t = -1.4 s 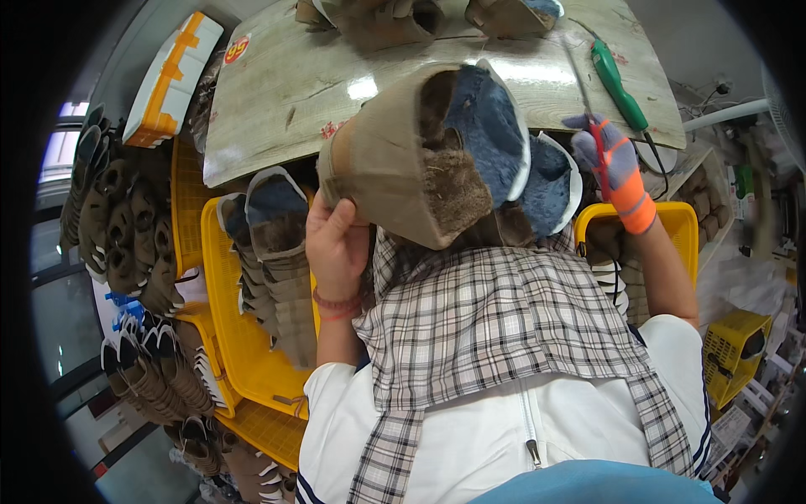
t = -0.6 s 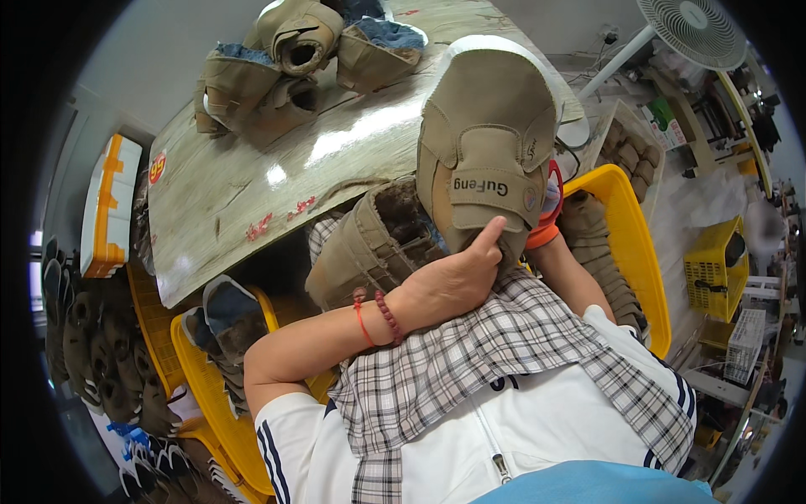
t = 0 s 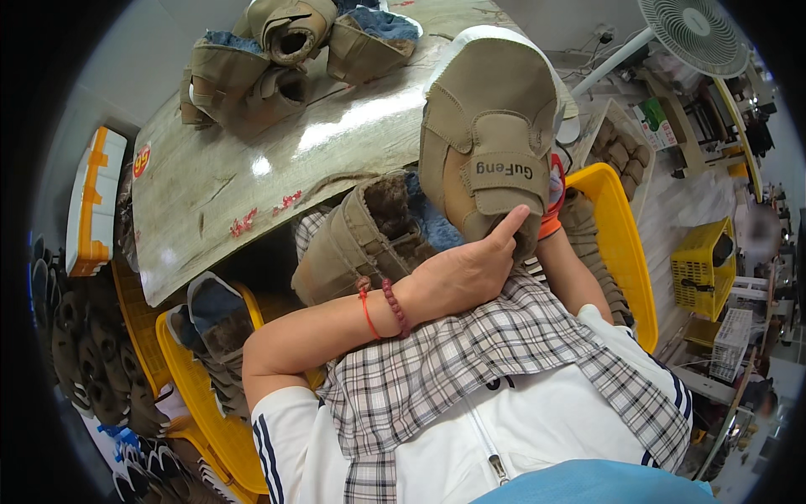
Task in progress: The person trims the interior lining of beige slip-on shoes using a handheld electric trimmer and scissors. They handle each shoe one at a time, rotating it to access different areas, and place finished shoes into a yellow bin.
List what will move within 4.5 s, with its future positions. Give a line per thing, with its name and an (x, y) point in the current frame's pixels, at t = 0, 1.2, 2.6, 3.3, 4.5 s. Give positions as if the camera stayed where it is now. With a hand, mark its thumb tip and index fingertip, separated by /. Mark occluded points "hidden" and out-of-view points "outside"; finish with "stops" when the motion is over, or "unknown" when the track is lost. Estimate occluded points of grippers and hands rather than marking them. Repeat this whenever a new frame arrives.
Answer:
red-handled scissors: (557, 174) (581, 153) (404, 190) (462, 167) (288, 232)
beige fur-lined shoe upper: (491, 141) (498, 144) (415, 222) (430, 200) hidden
beige fur-lined shoe upper: (224, 73) (224, 73) (224, 73) (210, 71) (272, 258)
left hand: (490, 258)/(481, 250) (468, 231)/(466, 235) (313, 254)/(335, 244) (198, 114)/(208, 109) (237, 317)/(236, 294)
right hand: (534, 153)/(504, 142) (572, 159)/(548, 136) (393, 230)/(378, 215) (450, 188)/(440, 189) (322, 218)/(300, 194)

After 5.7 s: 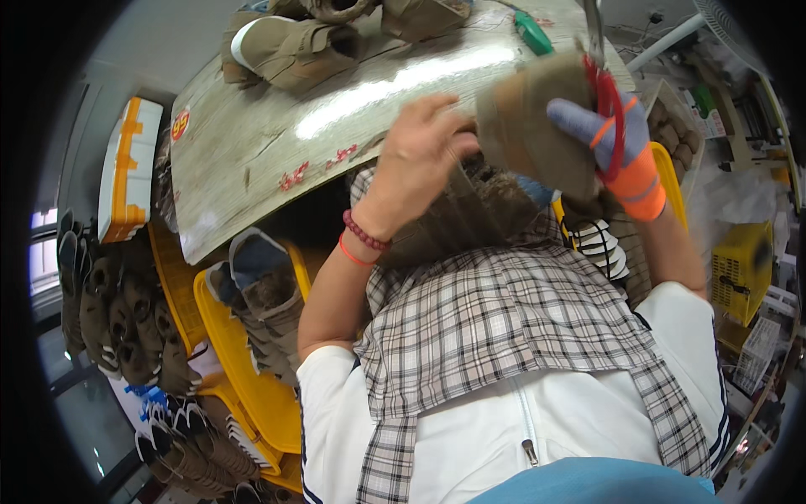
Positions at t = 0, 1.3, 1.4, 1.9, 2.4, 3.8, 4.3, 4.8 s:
red-handled scissors: (602, 82) (522, 137) (525, 122) (403, 136) (333, 185) (546, 133) (514, 161) (541, 150)
beige fur-lined shoe upper: (548, 126) (496, 165) (496, 165) hidden hidden hidden hidden hidden
beige fur-lined shoe upper: (338, 9) (247, 90) (247, 123) (332, 194) (331, 203) (521, 178) (528, 163) (534, 164)
beige fur-lined shoe upper: (296, 53) (296, 53) (296, 53) (296, 53) (296, 53) (296, 53) (296, 53) (277, 68)
left hand: (470, 151)/(464, 134) (235, 138)/(235, 128) (207, 197)/(212, 179) (266, 274)/(269, 247) (268, 274)/(273, 245) (466, 221)/(465, 211) (395, 122)/(391, 110) (306, 110)/(283, 119)
right hand: (548, 112)/(549, 83) (523, 166)/(503, 153) (520, 159)/(511, 135) (433, 134)/(415, 104) (368, 166)/(353, 140) (531, 185)/(517, 153) (491, 187)/(482, 163) (540, 171)/(526, 169)

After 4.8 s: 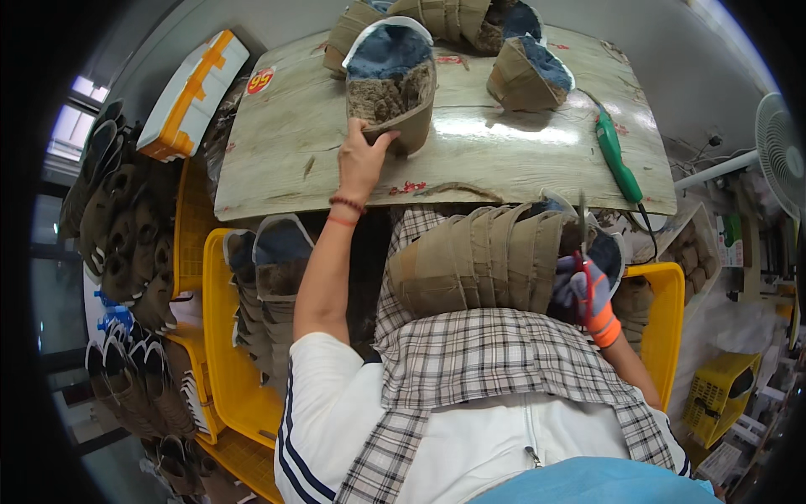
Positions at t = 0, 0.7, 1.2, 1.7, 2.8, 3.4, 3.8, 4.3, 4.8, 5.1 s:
red-handled scissors: (583, 252) (491, 252) (471, 266) (486, 264) (471, 271) (489, 244) (574, 221) (598, 260) (555, 274) (587, 277)
beige fur-lined shoe upper: (390, 86) (442, 277) (442, 262) (428, 261) (429, 260) (427, 262) (557, 208) (588, 282) (569, 268) (579, 268)
left hand: (395, 134)/(369, 132) (359, 278)/(358, 243) (389, 307)/(398, 293) (387, 317)/(390, 296) (382, 318)/(390, 292) (381, 315)/(385, 292) (451, 226)/(469, 196) (514, 248)/(526, 214) (490, 115)/(487, 124) (475, 91)/(486, 91)
right hand: (577, 270)/(564, 263) (513, 256)/(514, 233) (499, 267)/(501, 244) (516, 267)/(511, 235) (506, 266)/(503, 240) (516, 252)/(507, 221) (531, 275)/(541, 221) (568, 293)/(569, 258) (540, 277)/(537, 282) (575, 277)/(569, 275)

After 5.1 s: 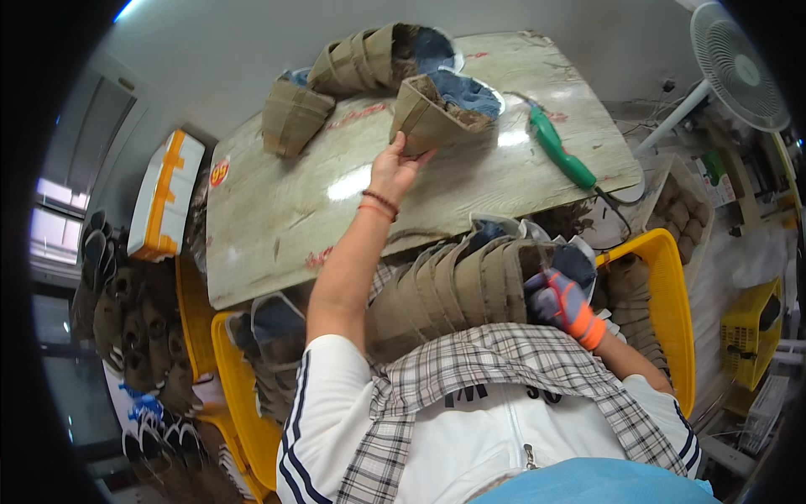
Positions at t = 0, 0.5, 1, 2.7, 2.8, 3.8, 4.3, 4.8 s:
red-handled scissors: (554, 283) (439, 248) (393, 285) (550, 277) (551, 281) (605, 244) (538, 227) (528, 243)
beige fur-lined shoe upper: (443, 112) (356, 273) (368, 295) (561, 288) (565, 292) (562, 301) hidden hidden
beige fur-lined shoe upper: (290, 134) (290, 134) (290, 134) (290, 134) (290, 134) (254, 240) (259, 277) (294, 258)
beige fur-lined shoe upper: (296, 113) (296, 113) (296, 113) (296, 113) (296, 113) (281, 210) (298, 250) (415, 176)
beige fur-lined shoe upper: (301, 92) (301, 92) (301, 92) (301, 92) (301, 92) (314, 170) (326, 194) (393, 114)
left hand: (399, 136)/(412, 131) (301, 332)/(311, 311) (317, 343)/(324, 326) (443, 186)/(439, 163) (394, 171)/(384, 155) (233, 261)/(231, 254) (241, 312)/(238, 301) (259, 327)/(259, 307)
right hand: (542, 288)/(536, 287) (469, 254)/(456, 231) (420, 269)/(405, 249) (530, 297)/(525, 275) (535, 299)/(529, 279) (599, 272)/(581, 247) (536, 263)/(525, 230) (528, 263)/(525, 224)

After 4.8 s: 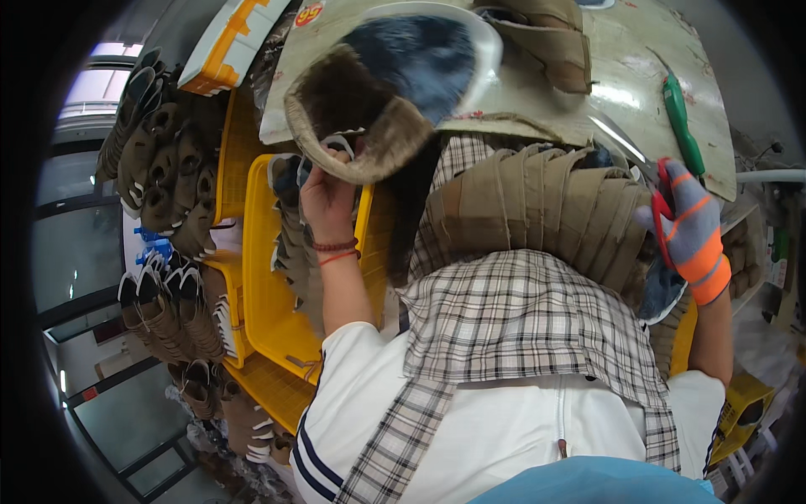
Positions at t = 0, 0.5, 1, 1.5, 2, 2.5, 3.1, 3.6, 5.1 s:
red-handled scissors: (655, 183) (511, 163) (513, 158) (510, 176) (597, 116) (760, 287) (661, 229) (664, 252) (709, 188)
beige fur-lined shoe upper: (388, 94) (462, 181) (462, 175) (461, 175) (510, 139) (745, 271) (678, 283) (671, 274) (666, 267)
beige fur-lined shoe upper: (548, 53) (548, 53) (548, 53) (548, 53) (548, 53) (548, 53) (548, 53) (547, 39) (399, 86)
beige fur-lined shoe upper: (535, 13) (535, 13) (535, 13) (535, 13) (535, 13) (535, 13) (535, 13) (535, 13) (488, 60)
left hand: (314, 164)/(321, 142) (366, 195)/(379, 181) (378, 199)/(383, 179) (386, 205)/(393, 184) (383, 169)/(391, 141) (618, 220)/(652, 211) (601, 243)/(617, 248) (562, 69)/(558, 59) (341, 105)/(352, 91)
right hand: (647, 202)/(659, 164) (541, 176)/(536, 147) (536, 171)/(531, 143) (538, 184)/(537, 156) (562, 154)/(573, 117) (720, 269)/(737, 244) (626, 246)/(633, 221) (648, 263)/(640, 256) (694, 200)/(688, 186)

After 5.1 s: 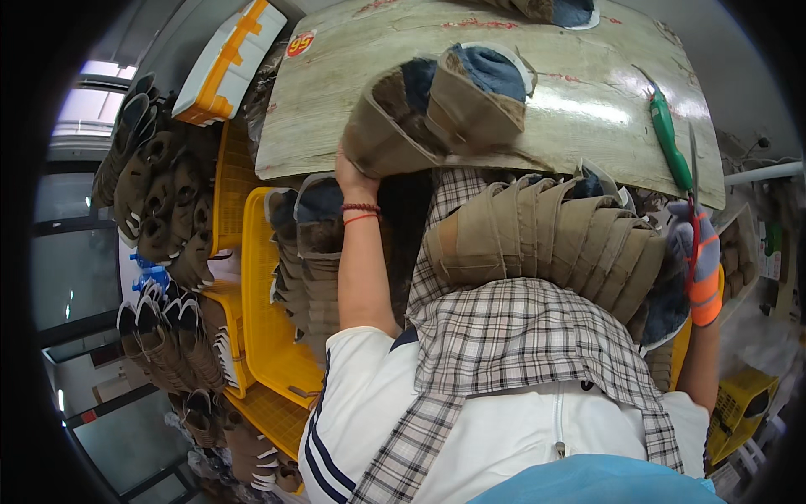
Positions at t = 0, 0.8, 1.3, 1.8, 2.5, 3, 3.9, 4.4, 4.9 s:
red-handled scissors: (694, 208) (526, 208) (514, 224) (504, 226) (496, 211) (473, 232) (579, 147) (749, 266) (761, 275)
beige fur-lined shoe upper: (393, 123) (454, 225) (451, 237) (442, 237) (442, 238) (438, 237) (526, 186) (701, 242) (726, 261)
beige fur-lined shoe upper: (479, 96) (469, 81) stops
left hand: (338, 143)/(348, 129) (376, 231)/(386, 220) (388, 258)/(392, 247) (377, 259)/(386, 248) (378, 256)/(384, 244) (375, 252)/(383, 244) (424, 168)/(446, 152) (684, 258)/(684, 246) (687, 239)/(700, 221)
right hand: (679, 221)/(674, 207) (553, 224)/(552, 191) (545, 236)/(547, 204) (541, 234)/(536, 200) (523, 230)/(519, 206) (501, 234)/(498, 207) (570, 213)/(558, 156) (730, 267)/(722, 233) (756, 280)/(738, 234)

